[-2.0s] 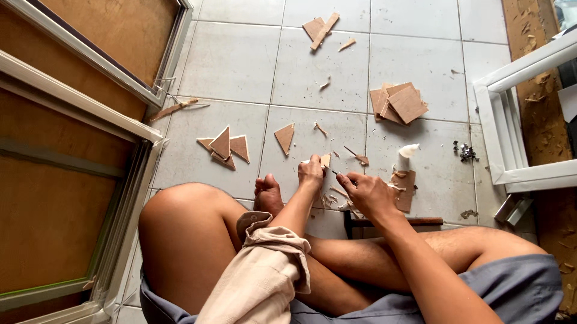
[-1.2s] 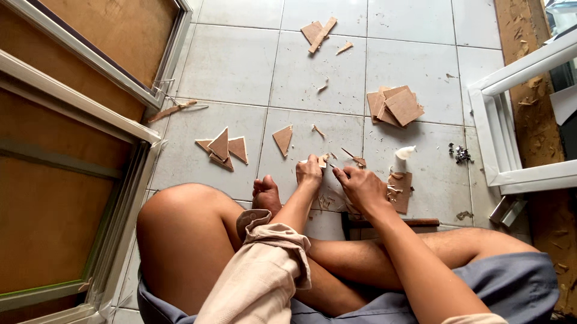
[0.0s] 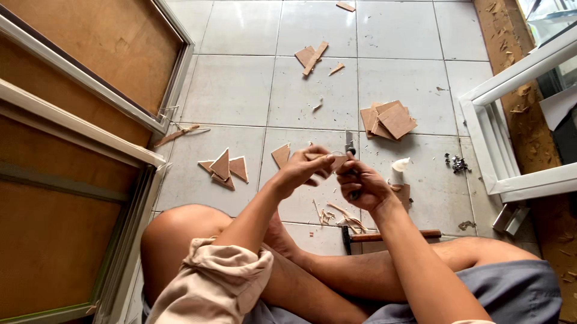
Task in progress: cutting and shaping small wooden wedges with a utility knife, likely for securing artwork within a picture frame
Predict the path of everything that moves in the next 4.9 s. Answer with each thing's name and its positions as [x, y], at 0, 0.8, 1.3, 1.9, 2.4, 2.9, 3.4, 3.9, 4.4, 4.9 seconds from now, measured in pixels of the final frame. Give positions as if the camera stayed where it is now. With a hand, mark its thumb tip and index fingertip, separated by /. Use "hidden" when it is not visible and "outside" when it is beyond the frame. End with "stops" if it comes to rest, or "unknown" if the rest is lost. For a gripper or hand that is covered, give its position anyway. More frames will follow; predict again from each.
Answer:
black utility knife: [351, 155] [350, 161] [340, 171] [329, 184] [326, 187] [348, 171] [362, 174] [356, 171] [346, 172] [344, 174]
triangular plywood wedge: [335, 162] [333, 164] [313, 170] [317, 176] [313, 178] [324, 178] [256, 146] [250, 163] stops
triangular plywood wedge: [281, 155] [281, 155] [281, 155] [281, 155] [281, 155] [281, 155] [281, 155] [288, 158] [320, 167] [310, 169]
left hand: [334, 157]/[333, 161] [333, 161]/[335, 158] [313, 171]/[316, 168] [310, 179]/[311, 179] [310, 179]/[310, 178] [326, 178]/[323, 173] [255, 144]/[251, 149] [284, 166]/[287, 158] [321, 175]/[317, 162] [308, 174]/[303, 159]
right hand: [349, 152]/[352, 162] [343, 160]/[344, 166] [338, 178]/[339, 188] [324, 191]/[333, 200] [324, 193]/[333, 200] [336, 174]/[336, 174] [350, 167]/[354, 175] [341, 167]/[345, 179] [329, 170]/[331, 176] [335, 172]/[334, 184]

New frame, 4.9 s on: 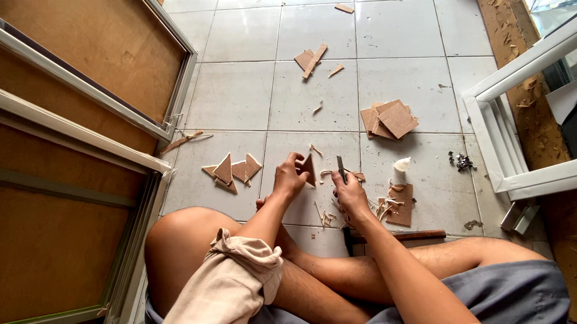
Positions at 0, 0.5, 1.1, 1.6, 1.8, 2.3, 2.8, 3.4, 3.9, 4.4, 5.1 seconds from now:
black utility knife: [343, 174] [322, 163] [306, 159] [309, 171] [311, 178] [322, 188] [305, 160] [317, 195] [333, 183] [344, 164] [349, 164]
triangular plywood wedge: [308, 169] [303, 168] [301, 162] [302, 165] [303, 167] [302, 169] [299, 161] [301, 169] [304, 186] [323, 165] [326, 172]
left hand: [307, 175]/[302, 160] [300, 181]/[300, 177] [298, 178]/[298, 173] [299, 174]/[297, 173] [297, 175]/[296, 173] [300, 174]/[298, 174] [294, 173]/[298, 177] [298, 177]/[297, 178] [308, 190]/[299, 174] [317, 165]/[315, 160] [323, 178]/[331, 171]
right hand: [333, 172]/[334, 183] [317, 167]/[319, 180] [303, 166]/[313, 171] [304, 179]/[314, 191] [307, 183]/[318, 193] [312, 191]/[321, 203] [301, 164]/[310, 172] [312, 201]/[319, 212] [318, 193]/[322, 187] [332, 161]/[328, 158] [334, 160]/[331, 158]

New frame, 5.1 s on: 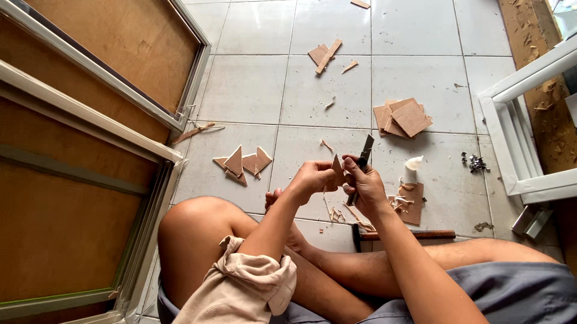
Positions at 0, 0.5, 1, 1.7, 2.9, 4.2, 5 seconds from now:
black utility knife: [362, 163] [347, 170] [333, 181] [323, 182] [320, 179] [319, 169] [320, 167]
triangular plywood wedge: [338, 170] [323, 168] [311, 170] stops
left hand: [334, 175]/[343, 169] [326, 169]/[326, 177] [309, 170]/[313, 177] [309, 171]/[312, 178] [310, 171]/[313, 177] [309, 165]/[311, 170] [309, 163]/[310, 170]
right hand: [347, 158]/[343, 156] [331, 165]/[334, 177] [331, 181]/[335, 191] [325, 178]/[330, 192] [321, 175]/[329, 194] [319, 165]/[328, 184] [318, 166]/[328, 183]

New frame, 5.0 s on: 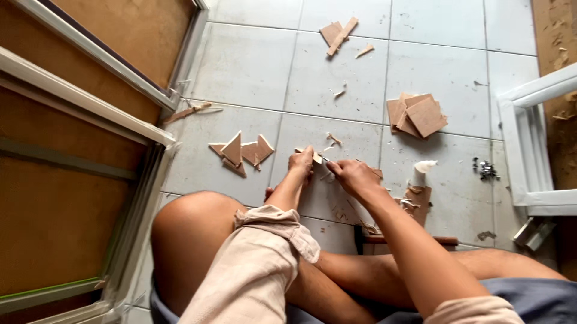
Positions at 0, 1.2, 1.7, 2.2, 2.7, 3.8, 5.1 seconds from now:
black utility knife: [328, 162] [360, 170] [354, 186] [348, 189] [347, 187] [339, 181] [342, 168]
triangular plywood wedge: [316, 157] [343, 167] [328, 166] stops
left hand: [312, 153]/[312, 159] [344, 160]/[345, 180] [323, 162]/[329, 174] [324, 162]/[329, 175] [323, 163]/[328, 175] [323, 165]/[328, 175] [324, 161]/[326, 168]
right hand: [327, 161]/[335, 179] [347, 167]/[346, 180] [356, 183]/[353, 190] [349, 187]/[350, 192] [348, 186]/[352, 189] [341, 180]/[347, 194] [341, 165]/[347, 180]

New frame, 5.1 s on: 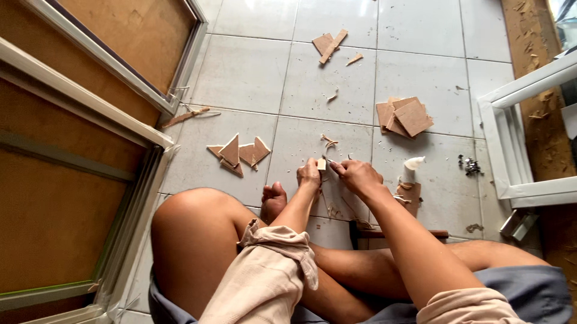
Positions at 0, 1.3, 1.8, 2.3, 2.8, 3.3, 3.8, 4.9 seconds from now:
black utility knife: [334, 165] [325, 130] [271, 137] [265, 146] [253, 143] [250, 114] [280, 148] [420, 103]
triangular plywood wedge: [321, 164] [292, 132] [253, 147] [247, 153] [240, 150] [234, 115] [239, 119] [239, 119]
triangular plywood wedge: [247, 154] [247, 154] [247, 154] [241, 154] [234, 155] [230, 115] stops
triangular plywood wedge: [231, 151] hidden [226, 150] [222, 155] [217, 159] [218, 155] [215, 159] [213, 161]
square plywood piece: [414, 117] [414, 117] [414, 117] [414, 117] [414, 117] [414, 117] [414, 117] [404, 106]
left hand: [317, 161]/[319, 169] [289, 127]/[283, 125] [225, 143]/[217, 136] [240, 157]/[238, 146] [230, 161]/[224, 145] [225, 161]/[219, 146] [215, 158]/[215, 148] [336, 162]/[328, 150]
right hand: [333, 161]/[339, 177] [308, 127]/[309, 134] [258, 147]/[272, 138] [257, 154]/[265, 148] [234, 162]/[255, 140] [232, 118]/[252, 109] [262, 147]/[268, 147] [394, 127]/[417, 108]

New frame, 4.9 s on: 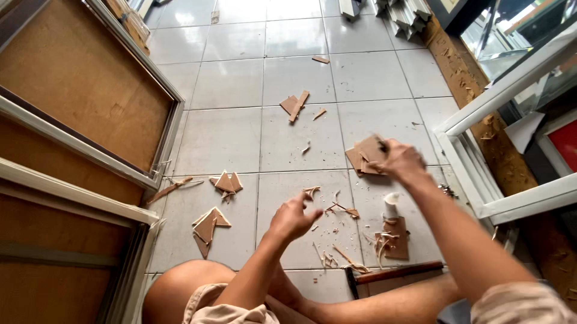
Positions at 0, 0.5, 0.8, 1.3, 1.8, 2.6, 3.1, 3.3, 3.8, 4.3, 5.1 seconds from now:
black utility knife: [384, 147] [299, 215] [350, 189] [375, 190] [439, 135] [455, 119] [457, 124] [452, 124] [446, 123] [439, 126] [439, 122]
square plywood piece: [371, 150] [253, 194] [283, 195] [329, 184] [369, 120] [377, 112] [380, 115] [377, 115] [371, 117] [367, 123] [365, 120]
left hand: [321, 213]/[312, 202] [255, 195]/[247, 193] [284, 206]/[278, 197] [322, 191]/[319, 178] [351, 130]/[353, 107] [357, 123]/[354, 102] [362, 123]/[360, 104] [357, 122]/[355, 105] [354, 125]/[353, 107] [348, 128]/[347, 114] [350, 127]/[345, 109]
right hand: [367, 171]/[383, 151] [284, 214]/[280, 200] [339, 184]/[341, 169] [354, 189]/[351, 170] [408, 130]/[406, 97] [419, 116]/[416, 81] [423, 118]/[418, 85] [417, 121]/[413, 86] [410, 121]/[405, 87] [406, 124]/[400, 93] [404, 120]/[399, 88]

